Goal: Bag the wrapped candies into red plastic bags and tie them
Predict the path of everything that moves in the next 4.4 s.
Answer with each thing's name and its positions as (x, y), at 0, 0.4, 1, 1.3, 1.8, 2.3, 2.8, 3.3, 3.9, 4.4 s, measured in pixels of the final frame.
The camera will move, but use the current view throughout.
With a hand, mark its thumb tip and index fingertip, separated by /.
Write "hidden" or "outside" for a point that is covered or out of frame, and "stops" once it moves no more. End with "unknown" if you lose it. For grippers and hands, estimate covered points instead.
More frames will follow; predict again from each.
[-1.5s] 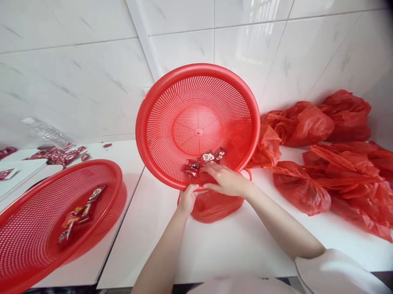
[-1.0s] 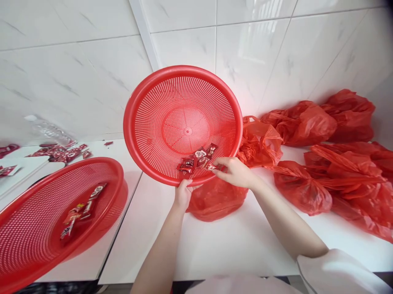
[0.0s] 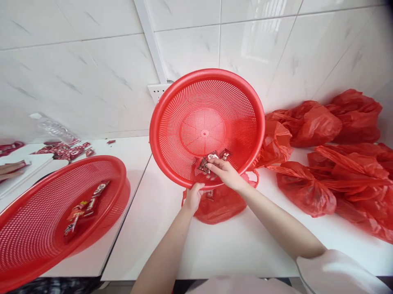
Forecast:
red plastic colander basket: (207, 129) (193, 126) (214, 128) (217, 130) (195, 126) (215, 130) (202, 130) (203, 130) (209, 132) (190, 131)
dark red wrapped candy: (205, 166) (212, 169) (217, 200) stops
dark red wrapped candy: hidden (194, 162) (194, 162) (209, 173) (226, 182) (233, 192) stops
red and white wrapped candy: (212, 158) (212, 158) (212, 158) (212, 158) (212, 158) (212, 158) (206, 175) (219, 180) (226, 202) (226, 202)
dark red wrapped candy: (225, 154) (225, 154) (225, 154) (225, 154) (225, 154) (225, 154) (225, 154) (225, 154) (209, 165) (218, 180)
left hand: (204, 182)/(206, 173) (198, 179)/(203, 172) (206, 185)/(209, 177) (207, 185)/(209, 174) (198, 179)/(201, 172) (208, 185)/(210, 180) (201, 181)/(205, 173) (200, 182)/(205, 178) (204, 183)/(207, 177) (196, 178)/(201, 176)
right hand: (207, 165)/(205, 166) (210, 172)/(210, 164) (211, 175)/(204, 160) (209, 176)/(203, 168) (224, 188)/(220, 185) (215, 175)/(216, 151) (213, 180)/(207, 175) (216, 190)/(227, 186) (214, 176)/(208, 167) (220, 179)/(214, 180)

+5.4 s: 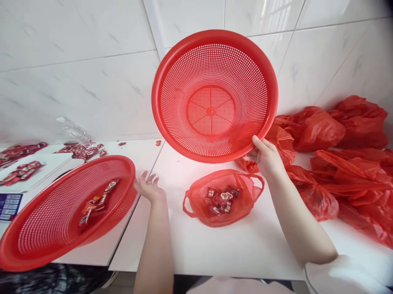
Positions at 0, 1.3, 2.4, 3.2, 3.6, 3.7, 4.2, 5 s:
red plastic colander basket: (214, 98) (65, 229) (85, 187) stops
red plastic colander basket: (72, 211) (177, 144) stops
red plastic bag: (222, 198) (222, 198) (222, 198) (213, 177) (211, 185) (211, 183) (207, 180) (223, 181)
left hand: (140, 176)/(137, 176) (178, 168)/(184, 168) (194, 199)/(192, 196) (166, 153)/(171, 131) (218, 166)/(218, 174) (214, 160)/(214, 170) (208, 151)/(216, 158) (210, 166)/(216, 161)
right hand: (253, 137)/(248, 140) (150, 210)/(151, 215) (178, 222)/(170, 218) (258, 138)/(266, 126) (216, 166)/(203, 159) (219, 163)/(205, 156) (232, 157)/(229, 159) (218, 151)/(212, 161)

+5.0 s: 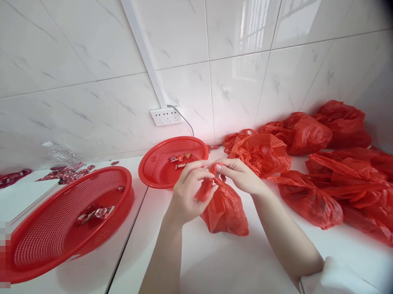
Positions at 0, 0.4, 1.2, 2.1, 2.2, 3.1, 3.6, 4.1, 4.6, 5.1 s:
red plastic bag: (224, 208) (220, 190) (219, 194) (239, 200) (261, 194) (380, 209) stops
red plastic bag: hidden hidden hidden hidden hidden (251, 155) (243, 156) (232, 135) (197, 168) (210, 176)
red bag stuffed with crumpled bags: (260, 154) (260, 154) (260, 154) (260, 154) (260, 154) (260, 154) (260, 154) (241, 177) (242, 170) (242, 164)
left hand: (209, 185)/(215, 178) (223, 202)/(218, 166) (172, 183)/(173, 192) (193, 185)/(193, 187) (192, 185)/(192, 187) (194, 186)/(194, 190) (224, 185)/(226, 169) (234, 185)/(229, 165) (190, 161)/(194, 159) (198, 164)/(203, 163)
right hand: (216, 167)/(211, 178) (221, 160)/(215, 166) (261, 139)/(277, 162) (248, 193)/(239, 195) (269, 189)/(259, 189) (262, 154)/(261, 153) (249, 156)/(252, 158) (267, 152)/(268, 153) (226, 191)/(220, 183) (231, 166)/(221, 162)

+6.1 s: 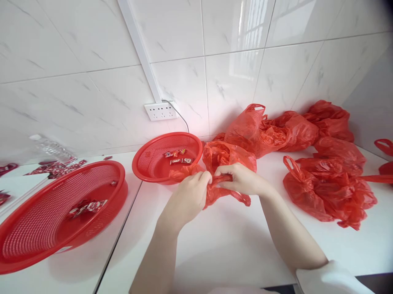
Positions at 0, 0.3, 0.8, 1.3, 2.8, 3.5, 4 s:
red plastic colander basket: (167, 157) (167, 157) (167, 157) (167, 157) (167, 157) (162, 153) (177, 141)
red plastic bag: (212, 184) (215, 211) (206, 197) (194, 200) (199, 209) (197, 212) (197, 212)
red and white wrapped candy: hidden hidden hidden hidden (185, 161) (185, 161) (202, 168)
left hand: (204, 186)/(215, 188) (199, 204)/(195, 208) (201, 206)/(191, 174) (178, 206)/(172, 203) (186, 197)/(189, 194) (174, 188)/(173, 187) (183, 192)/(185, 187)
right hand: (221, 183)/(217, 185) (231, 183)/(227, 187) (220, 181)/(214, 184) (210, 195)/(209, 190) unknown

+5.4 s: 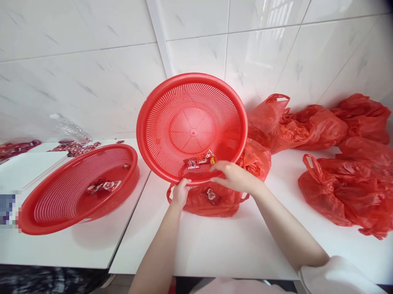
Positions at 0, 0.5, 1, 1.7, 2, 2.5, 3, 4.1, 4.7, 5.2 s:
red plastic colander basket: (192, 129) (197, 132) (195, 132) (209, 132) (202, 130) (202, 132) (201, 131) (207, 131) (208, 133) (211, 133)
yellow wrapped candy: (212, 161) (219, 175) (217, 184) (214, 202) (214, 202) (214, 202) (214, 202) (214, 202) (214, 202) hidden
long white and brown wrapped candy: (202, 162) (202, 162) (202, 162) (212, 170) (209, 170) (209, 172) (209, 180) (213, 195) hidden hidden
red and white wrapped candy: (192, 163) (192, 163) (192, 163) (192, 163) (192, 163) (192, 163) (192, 163) (210, 169) (212, 176) (203, 198)
left hand: (190, 179)/(191, 174) (193, 180)/(194, 177) (192, 179)/(193, 174) (197, 182)/(198, 178) (194, 180)/(193, 177) (194, 180)/(193, 177) (194, 180)/(194, 176) (199, 182)/(200, 176) stops
right hand: (213, 180)/(209, 172) (219, 178)/(208, 166) (211, 180)/(211, 183) (213, 173)/(209, 164) (215, 169)/(207, 159) (211, 175)/(207, 172) (211, 181)/(208, 181) (212, 167)/(211, 169) (209, 187)/(207, 177) (211, 175)/(207, 167)

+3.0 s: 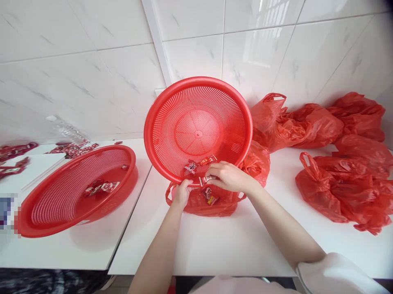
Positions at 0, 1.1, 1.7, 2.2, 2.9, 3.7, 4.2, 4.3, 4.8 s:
red plastic colander basket: (198, 131) (204, 131) (205, 133) (208, 133) (194, 125) (202, 129) (199, 129) (195, 130) (186, 132)
long white and brown wrapped candy: (207, 180) (211, 194) hidden hidden hidden hidden hidden hidden hidden
red and white wrapped candy: (190, 167) (207, 169) (210, 176) (201, 198) stops
orange wrapped candy: (204, 161) hidden hidden hidden (211, 159) (225, 156) hidden hidden hidden
small red wrapped candy: hidden hidden hidden hidden (214, 171) (214, 171) (214, 174) (214, 174) (213, 185)
right hand: (209, 181)/(206, 180) (209, 167)/(209, 168) (207, 187)/(204, 177) (209, 174)/(205, 166) (216, 155)/(218, 158) (218, 161)/(221, 157) (213, 183)/(207, 172) (214, 175)/(208, 172) (212, 177)/(212, 179)

